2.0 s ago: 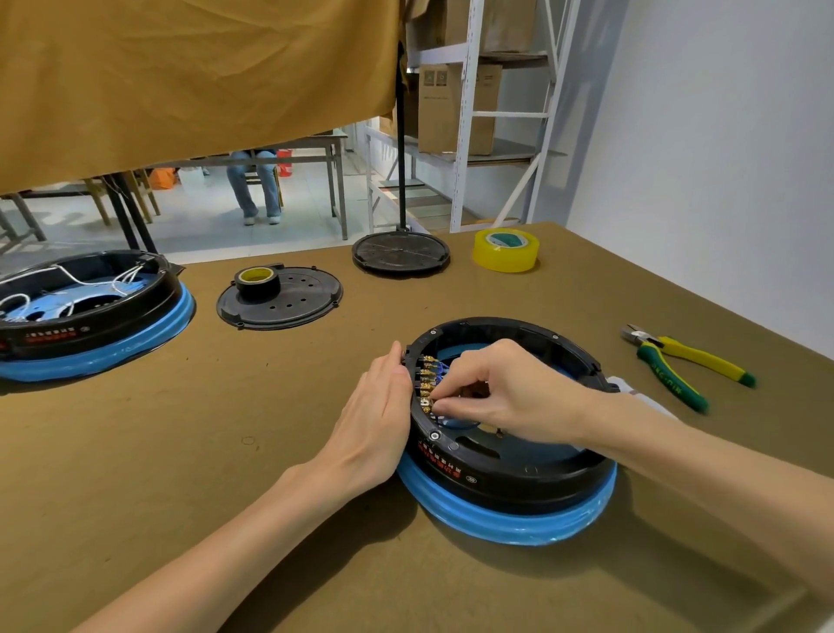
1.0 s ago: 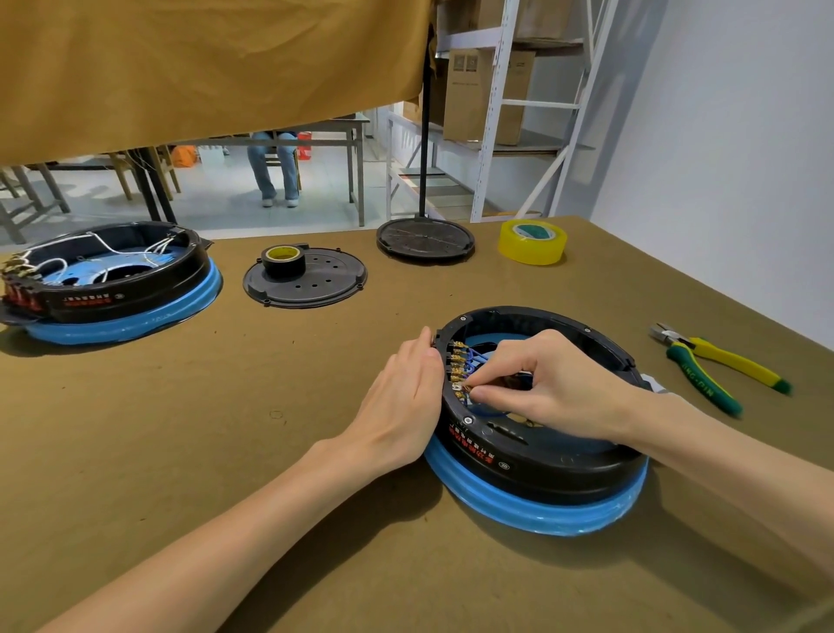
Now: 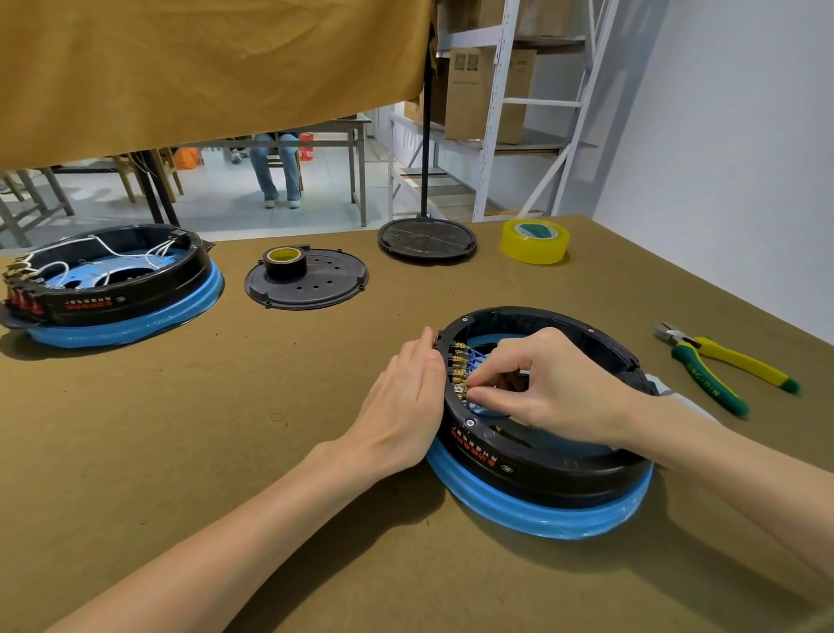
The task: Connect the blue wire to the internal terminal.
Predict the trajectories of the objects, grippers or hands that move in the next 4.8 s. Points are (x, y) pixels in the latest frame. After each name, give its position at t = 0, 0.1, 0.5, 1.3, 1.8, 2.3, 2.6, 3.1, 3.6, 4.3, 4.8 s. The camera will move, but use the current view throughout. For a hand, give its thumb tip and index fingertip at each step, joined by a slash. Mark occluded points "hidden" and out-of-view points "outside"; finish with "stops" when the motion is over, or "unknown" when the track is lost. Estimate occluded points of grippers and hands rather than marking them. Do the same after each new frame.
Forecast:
left hand: (440, 348)/(429, 320) (439, 348)/(429, 321) (439, 350)/(426, 320) (439, 349)/(426, 319) (440, 352)/(428, 320) (442, 346)/(444, 325) (441, 347)/(445, 323) (441, 350)/(432, 316) (441, 362)/(445, 320) (431, 389)/(452, 344) (436, 384)/(444, 363)
right hand: (472, 393)/(460, 386) (472, 393)/(460, 387) (458, 385)/(460, 391) (462, 390)/(463, 400) (463, 394)/(460, 401) (476, 340)/(473, 343) (458, 343)/(455, 349) (458, 345)/(453, 348) (473, 396)/(465, 393) (467, 390)/(461, 392) (465, 374)/(463, 385)

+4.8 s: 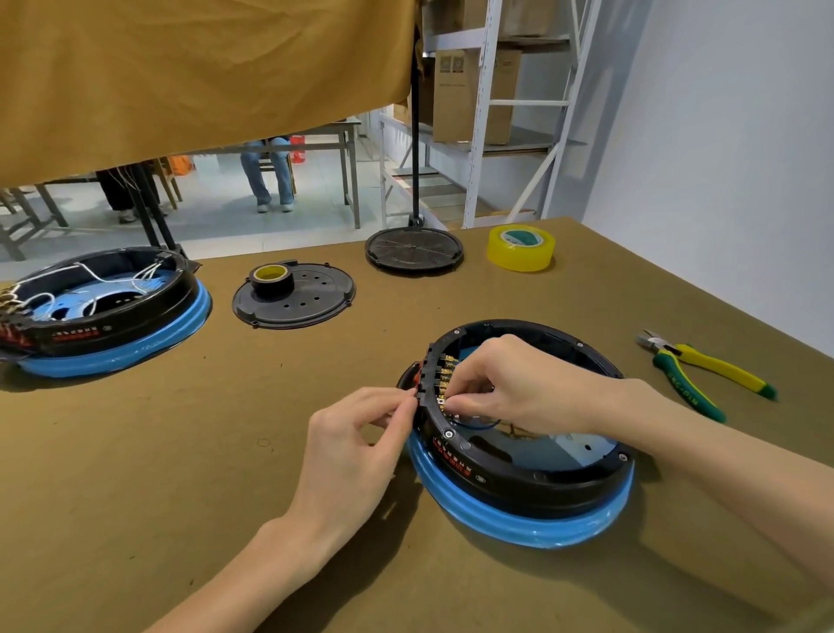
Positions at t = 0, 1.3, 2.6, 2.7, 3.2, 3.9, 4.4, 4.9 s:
round black and blue appliance base: (520, 432) (520, 432) (527, 433) (527, 433) (527, 434) (507, 422) (500, 405) (449, 384)
screwdriver with gray and white handle: (648, 404) (648, 404) (648, 404) (648, 404) (648, 404) (648, 404) (648, 404) (670, 418)
left hand: (413, 411)/(422, 388) (436, 406)/(428, 363) (435, 392)/(432, 354) (435, 392)/(430, 354) (440, 390)/(443, 346) (507, 370)/(523, 364) (494, 352)/(507, 343) (440, 339)/(450, 326)
right hand: (443, 398)/(443, 407) (449, 376)/(442, 379) (443, 368)/(449, 372) (445, 369)/(450, 371) (449, 356)/(449, 360) (548, 323)/(535, 321) (630, 337)/(632, 364) (605, 367)/(613, 354)

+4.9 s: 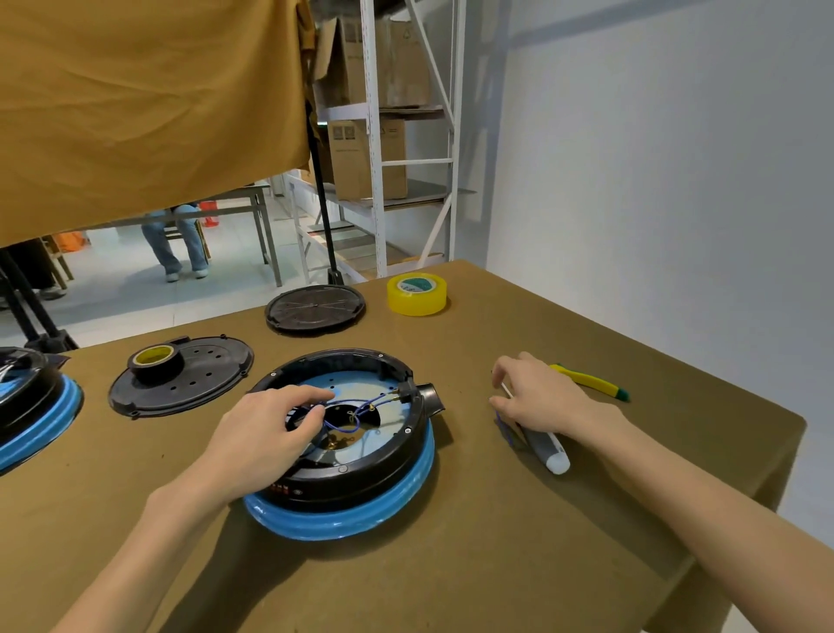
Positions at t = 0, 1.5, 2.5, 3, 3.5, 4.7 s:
round black and blue appliance base: (341, 442) (353, 481) (365, 506) stops
blue wire with brass connector: hidden (339, 431) (324, 412) (321, 393) (344, 436) (381, 445)
screwdriver with gray and white handle: (536, 437) (516, 413) stops
left hand: (323, 400)/(336, 384) (355, 379)/(359, 372) (351, 347)/(364, 346) (334, 342)/(353, 335) (377, 376)/(390, 383) (397, 412)/(401, 422)
right hand: (488, 398)/(495, 383) (410, 380)/(413, 407) (398, 377)/(427, 403) (401, 378)/(428, 414) (409, 387)/(415, 406) (412, 385)/(415, 410)

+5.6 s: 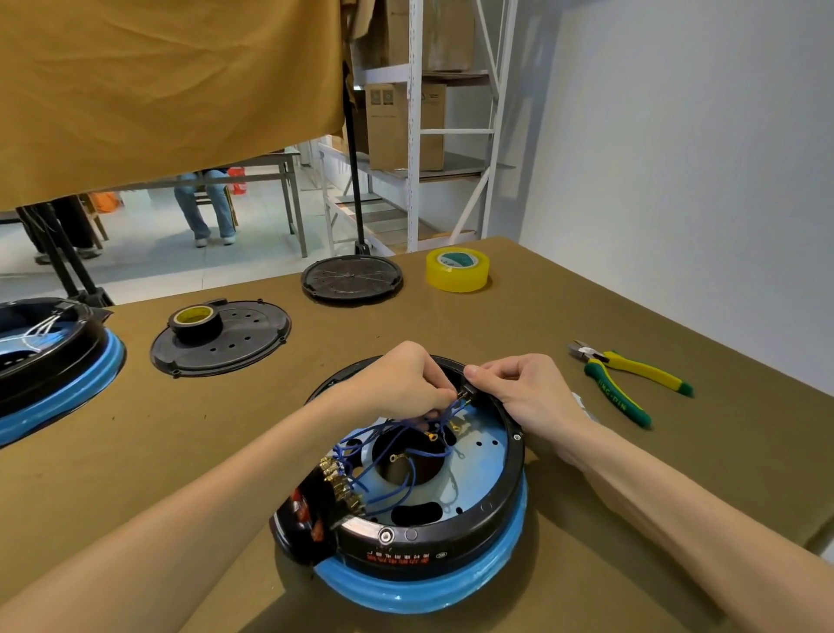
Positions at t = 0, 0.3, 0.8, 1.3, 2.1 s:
round black and blue appliance base: (408, 482) (407, 481) (408, 480) (409, 481) (415, 460)
blue wire with brass connector: (424, 422) (422, 418) (425, 418) (422, 418) (412, 403)
left hand: (448, 391)/(450, 411) (451, 394)/(453, 407) (457, 391)/(457, 407) (452, 388)/(442, 418) (401, 347)/(413, 352)

